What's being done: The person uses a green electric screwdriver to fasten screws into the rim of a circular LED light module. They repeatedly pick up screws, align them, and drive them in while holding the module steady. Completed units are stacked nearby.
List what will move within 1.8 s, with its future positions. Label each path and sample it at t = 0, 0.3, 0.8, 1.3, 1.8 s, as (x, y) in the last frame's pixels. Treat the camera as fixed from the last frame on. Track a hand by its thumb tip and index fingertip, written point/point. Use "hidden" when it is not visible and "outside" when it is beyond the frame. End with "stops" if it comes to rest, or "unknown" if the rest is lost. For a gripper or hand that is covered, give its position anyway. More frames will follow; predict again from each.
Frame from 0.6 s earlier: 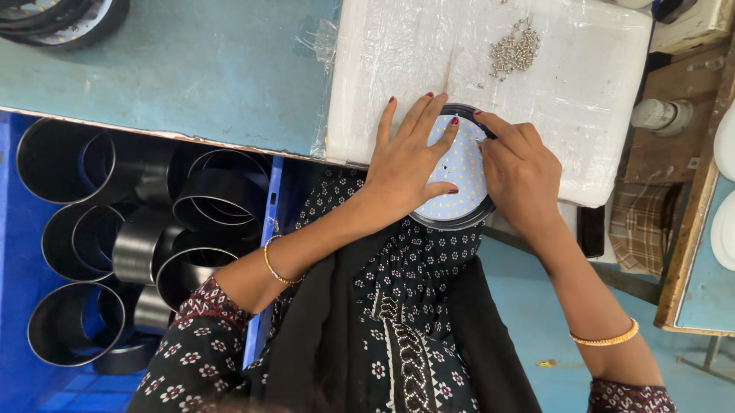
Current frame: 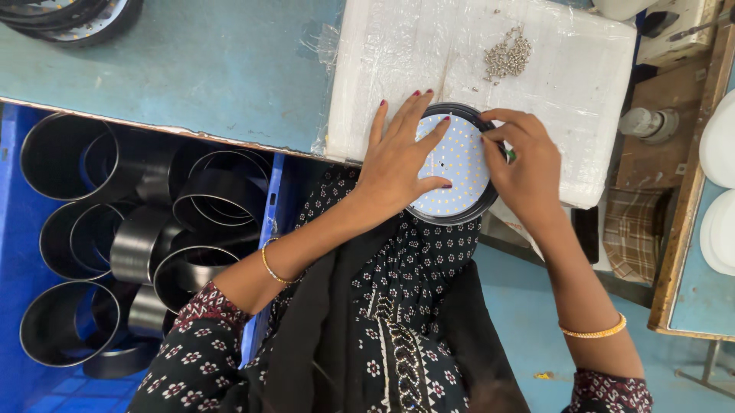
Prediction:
small silver screw: (482, 135) (480, 138) (479, 144) (477, 144) (477, 154)
left hand: (446, 191)/(447, 123) (440, 191)/(450, 132) (438, 192)/(456, 133) (435, 194)/(456, 138) (428, 195)/(460, 142)

